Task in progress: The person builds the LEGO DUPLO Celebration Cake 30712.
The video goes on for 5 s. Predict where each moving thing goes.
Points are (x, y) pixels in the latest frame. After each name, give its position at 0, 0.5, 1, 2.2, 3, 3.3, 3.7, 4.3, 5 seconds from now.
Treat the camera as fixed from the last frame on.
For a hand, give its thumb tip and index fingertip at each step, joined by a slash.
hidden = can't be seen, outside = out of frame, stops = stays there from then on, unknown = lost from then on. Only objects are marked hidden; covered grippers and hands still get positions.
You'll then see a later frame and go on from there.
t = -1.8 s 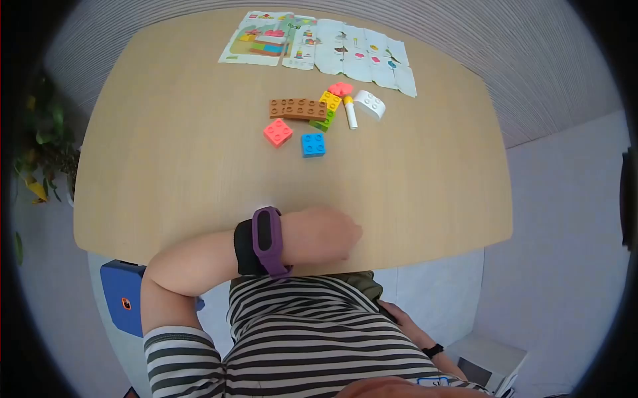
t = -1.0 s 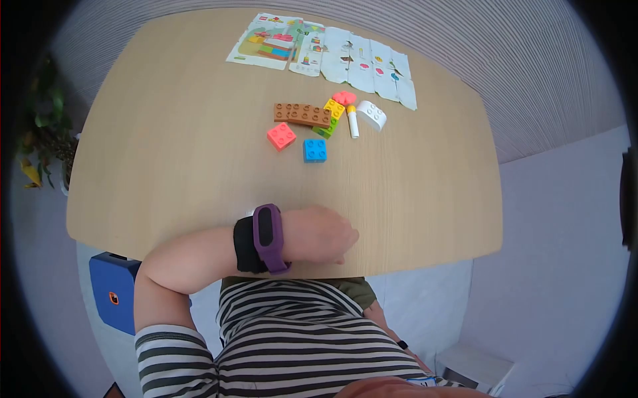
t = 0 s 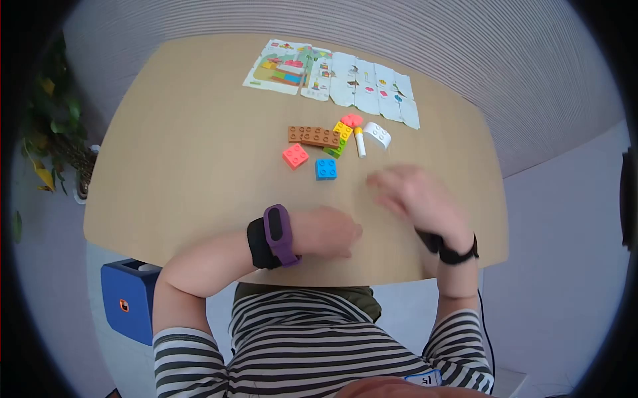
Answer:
left hand: (345, 254)/(339, 239) (309, 142)/(301, 130) (314, 154)/(315, 139) (318, 107)/(310, 101) (313, 64)/(309, 50) (309, 67)/(304, 49) (309, 68)/(303, 50) (304, 75)/(297, 52) (303, 75)/(297, 49)
right hand: (385, 200)/(381, 185) (367, 132)/(366, 124) (338, 146)/(343, 136) (349, 109)/(352, 98) (365, 72)/(375, 61) (366, 80)/(375, 62) (364, 83)/(371, 62) (364, 87)/(370, 70) (371, 90)/(369, 74)

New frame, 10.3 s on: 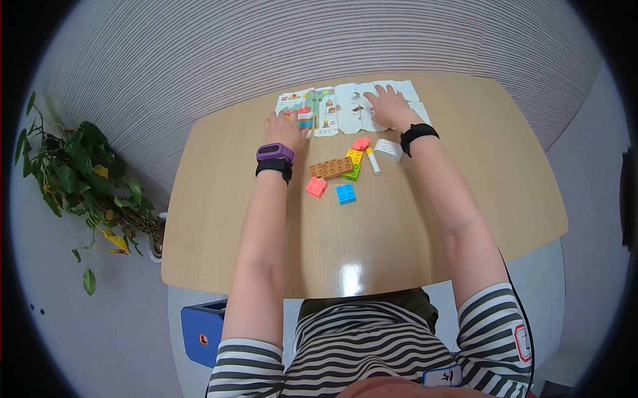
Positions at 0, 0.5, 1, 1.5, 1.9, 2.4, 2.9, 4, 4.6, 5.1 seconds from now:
brown 2x4 DUPLO plate: (338, 166) (338, 166) (338, 166) (345, 171) (343, 175) (359, 217) (361, 198) (359, 201) stops
blue 2x2 DUPLO brick: (346, 194) (346, 194) (346, 194) (346, 194) (346, 194) (346, 194) (342, 177) (342, 183) (345, 187) (337, 185)
left hand: (305, 130)/(293, 111) (305, 131)/(295, 112) (316, 189)/(313, 162) (335, 181)/(332, 169) (332, 180)/(325, 173) (344, 221)/(344, 214) (340, 202)/(337, 194) (341, 192)/(339, 176) (346, 194)/(347, 174) (335, 192)/(334, 179)
right hand: (378, 115)/(367, 94) (379, 115)/(367, 91) (378, 186)/(351, 170) (352, 172)/(348, 164) (349, 176)/(344, 163) (372, 193)/(359, 180) (368, 202)/(358, 190) (374, 196)/(372, 190) stops

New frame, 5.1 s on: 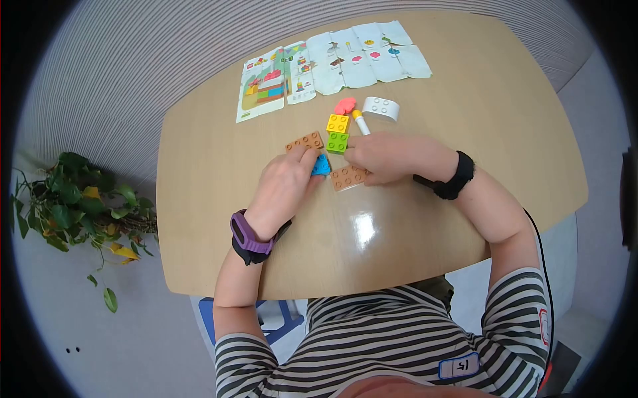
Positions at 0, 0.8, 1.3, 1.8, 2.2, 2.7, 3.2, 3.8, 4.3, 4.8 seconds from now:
brown 2x4 DUPLO plate: (350, 176) (355, 166) (356, 165) (356, 166) (355, 166) (356, 165) (357, 165) (359, 165) (357, 165) (344, 167)
green 2x2 DUPLO brick: (337, 142) (346, 144) (328, 151) (328, 155) (329, 157) (337, 163) (337, 163) (346, 166) (350, 165) (337, 164)
left hand: (318, 177)/(313, 161) (343, 153)/(341, 139) (324, 165)/(331, 136) (325, 167)/(328, 141) (320, 170)/(332, 147) (329, 177)/(343, 153) (335, 176)/(341, 164) (339, 177)/(345, 151) (340, 175)/(341, 148) (325, 185)/(316, 167)
right hand: (370, 178)/(365, 164) (374, 169)/(368, 156) (374, 170)/(368, 156) (375, 168)/(372, 158) (375, 171)/(370, 157) (375, 169)/(363, 155) (375, 171)/(369, 158) (374, 170)/(359, 151) (376, 171)/(365, 158) (342, 136)/(333, 120)

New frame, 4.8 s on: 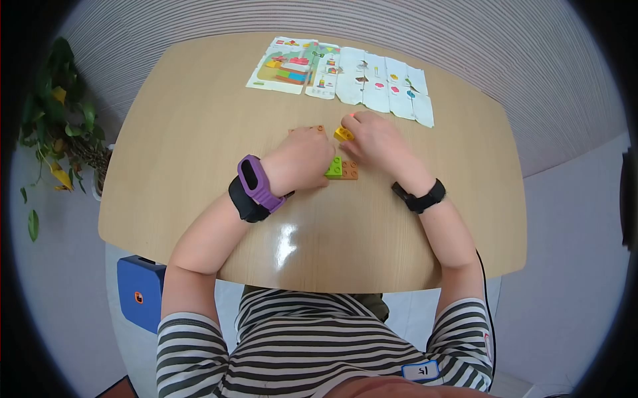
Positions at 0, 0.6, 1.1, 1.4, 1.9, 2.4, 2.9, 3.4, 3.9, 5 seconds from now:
green 2x2 DUPLO brick: (334, 166) (335, 164) (336, 165) (335, 166) (337, 164) (336, 163) (341, 149) (340, 149) (341, 150) (342, 158)
yellow 2x2 DUPLO brick: (344, 133) (346, 141) (353, 163) (352, 163) (354, 166) (353, 166) (359, 152) stops
blue 2x2 DUPLO brick: hidden hidden hidden hidden hidden hidden (313, 161) (322, 157) (323, 156) (348, 144)
left hand: (318, 180)/(316, 161) (320, 177)/(316, 161) (323, 176)/(317, 161) (321, 177)/(318, 160) (331, 175)/(330, 153) (328, 175)/(325, 155) (303, 172)/(309, 151) (316, 169)/(323, 148) (319, 166)/(319, 145) (341, 152)/(353, 134)
right hand: (349, 144)/(350, 127) (353, 144)/(348, 129) (361, 171)/(363, 158) (358, 174)/(364, 162) (360, 174)/(369, 164) (361, 175)/(366, 164) (364, 165)/(371, 153) stops

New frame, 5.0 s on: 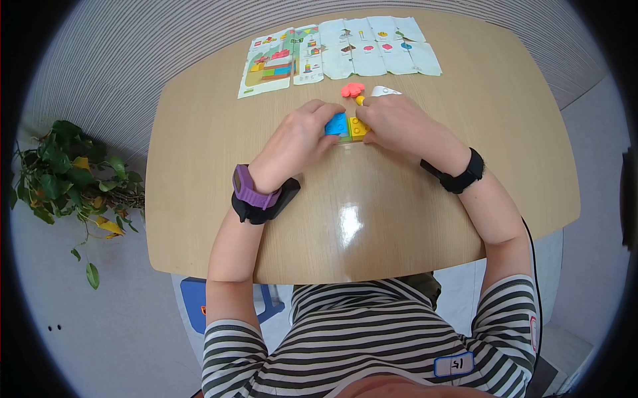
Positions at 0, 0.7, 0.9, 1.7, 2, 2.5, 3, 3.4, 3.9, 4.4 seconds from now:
yellow 2x2 DUPLO brick: (359, 127) (358, 127) (357, 128) (354, 135) (354, 135) (354, 135) (354, 135) (354, 135) (355, 144) (355, 145)
coral 2x2 DUPLO brick: hidden hidden hidden (288, 149) (292, 144) (293, 145) (304, 110) (331, 111) (353, 129) (353, 129)
left hand: (334, 134)/(341, 111) (336, 137)/(341, 115) (336, 140)/(339, 115) (280, 165)/(279, 145) (289, 156)/(291, 136) (290, 157)/(292, 140) (305, 122)/(305, 96) (330, 122)/(328, 83) (327, 147)/(327, 121) (326, 148)/(327, 126)
right hand: (368, 138)/(370, 123) (368, 139)/(370, 124) (367, 136)/(369, 126) (368, 147)/(366, 123) (373, 127)/(376, 108) (376, 121)/(379, 105) (364, 116)/(357, 93) (338, 126)/(327, 95) (365, 136)/(359, 120) (358, 134)/(366, 122)

